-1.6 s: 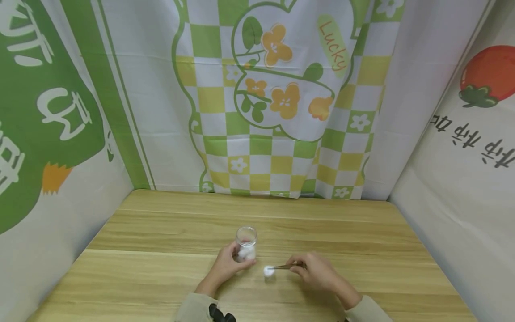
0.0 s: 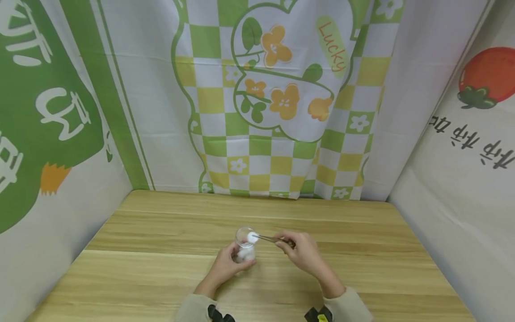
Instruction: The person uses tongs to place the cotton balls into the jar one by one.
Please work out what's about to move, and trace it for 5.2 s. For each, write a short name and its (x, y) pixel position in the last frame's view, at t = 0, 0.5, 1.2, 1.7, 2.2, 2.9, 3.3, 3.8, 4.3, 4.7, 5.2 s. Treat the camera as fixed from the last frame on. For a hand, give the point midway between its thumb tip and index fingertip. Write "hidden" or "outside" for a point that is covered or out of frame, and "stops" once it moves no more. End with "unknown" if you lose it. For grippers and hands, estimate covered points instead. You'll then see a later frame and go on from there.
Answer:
metal tongs: (274, 240) (269, 238) (270, 239) (279, 237) (280, 242) (285, 247) (290, 250) (292, 252) (290, 256) (290, 256) (290, 260)
right hand: (267, 240) (262, 238) (264, 239) (270, 237) (275, 239) (278, 243) (278, 244) (280, 248) (281, 251) stops

